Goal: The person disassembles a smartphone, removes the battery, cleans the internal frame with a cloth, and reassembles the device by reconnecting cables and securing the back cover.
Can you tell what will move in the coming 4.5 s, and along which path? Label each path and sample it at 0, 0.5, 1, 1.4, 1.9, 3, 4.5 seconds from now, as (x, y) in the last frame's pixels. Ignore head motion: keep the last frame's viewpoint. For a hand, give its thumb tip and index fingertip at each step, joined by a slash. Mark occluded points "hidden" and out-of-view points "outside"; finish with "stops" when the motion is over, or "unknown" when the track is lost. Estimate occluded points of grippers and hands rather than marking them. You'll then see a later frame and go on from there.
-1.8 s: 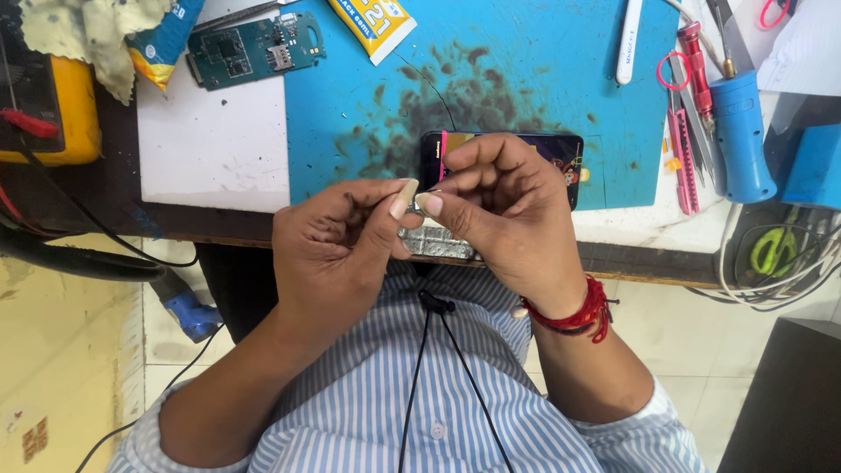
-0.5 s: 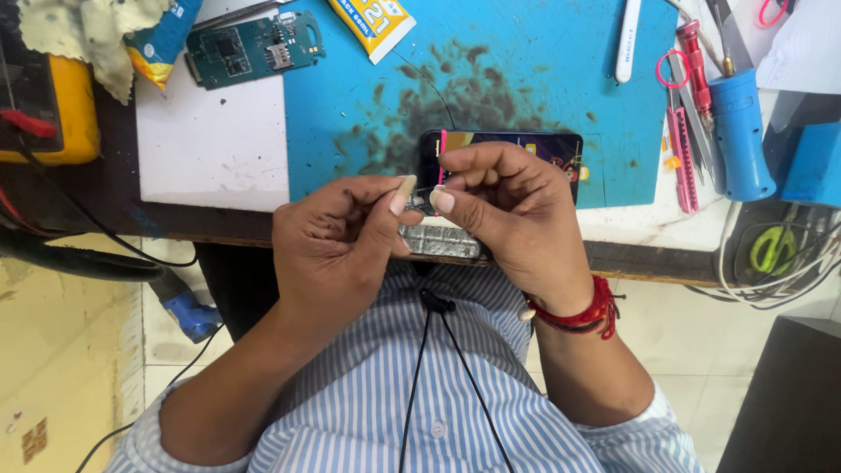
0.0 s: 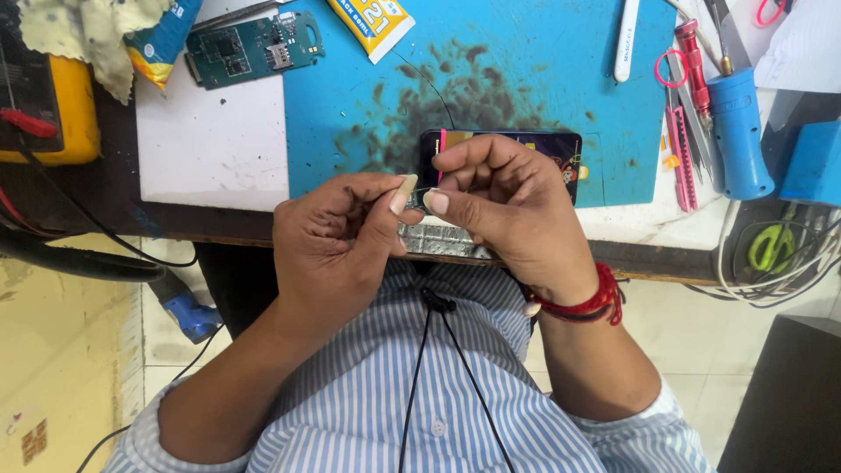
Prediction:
SIM card tray: (419, 198) (423, 206) (382, 187) (365, 180) (396, 195) (419, 209) (445, 211)
left hand: (396, 199)/(408, 182) (402, 205)/(415, 190) (355, 184)/(363, 170) (337, 174)/(344, 164) (368, 191)/(379, 176) (406, 203)/(419, 189) (432, 203)/(443, 202)
right hand: (439, 201)/(442, 164) (445, 209)/(444, 170) (420, 200)/(421, 171) (402, 220)/(402, 202) (449, 183)/(444, 159) (436, 208)/(438, 174) (454, 216)/(449, 185)

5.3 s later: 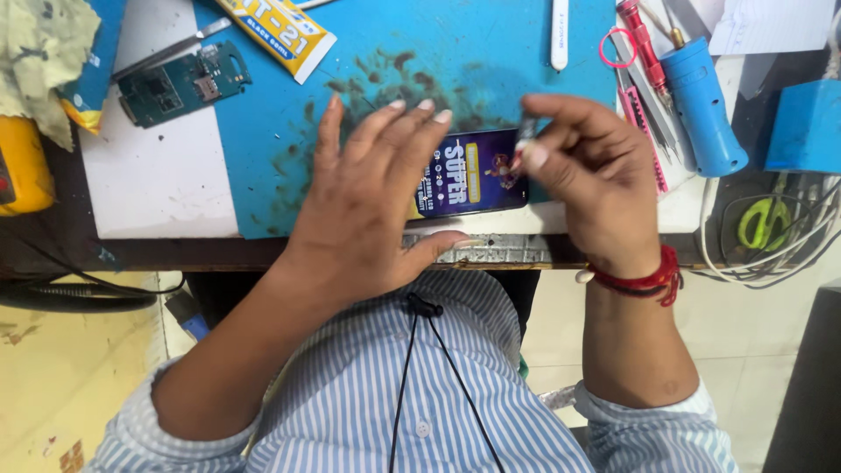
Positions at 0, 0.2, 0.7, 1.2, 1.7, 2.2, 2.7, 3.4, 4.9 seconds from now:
blue smartphone with printed screen film: (449, 175) (459, 178) (453, 232) (450, 241) (447, 238) (446, 242) (448, 237) (441, 213) (367, 199)
SIM card tray: (524, 141) (559, 120) (519, 175) (508, 188) (501, 195) (497, 202) hidden hidden hidden
left hand: (465, 233)/(438, 118) (460, 228)/(453, 145) (421, 250)/(417, 246) (425, 263)/(402, 266) (420, 258)/(405, 256) (425, 270)/(414, 252) (432, 266)/(401, 255) (424, 264)/(376, 202) (404, 227)/(404, 213)
right hand: (530, 157)/(534, 106) (559, 131)/(571, 86) (529, 184)/(532, 150) (514, 203)/(521, 160) (509, 204)/(515, 177) (512, 211)/(508, 192) (516, 227)/(507, 195) (521, 222)/(518, 207) (489, 236)/(480, 220)

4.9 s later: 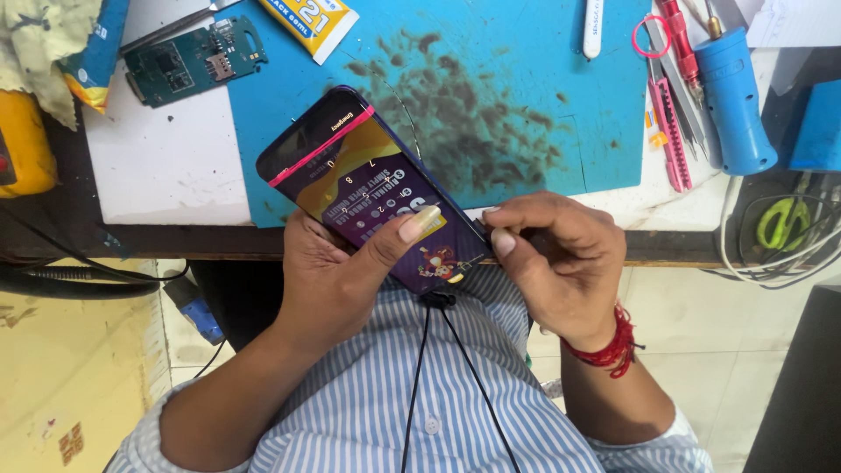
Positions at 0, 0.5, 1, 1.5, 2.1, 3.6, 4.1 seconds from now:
blue smartphone with printed screen film: (373, 192) (365, 188) (358, 181) (467, 221) (419, 257) (335, 259) (483, 374)
pink rubber band: (652, 37) (652, 37) (652, 37) (652, 37) (625, 39) (430, 226) (458, 321)
left hand: (414, 225)/(413, 209) (400, 216)/(392, 192) (388, 211)/(381, 190) (403, 266)/(421, 243) (427, 230)/(440, 211) (347, 247)/(366, 220) (438, 369)/(453, 341)
right hand: (501, 234)/(493, 217) (449, 261)/(468, 220) (455, 252)/(467, 210) (571, 200)/(583, 165) (629, 60)/(637, 49) (506, 317)/(460, 262) (433, 196)/(393, 150)

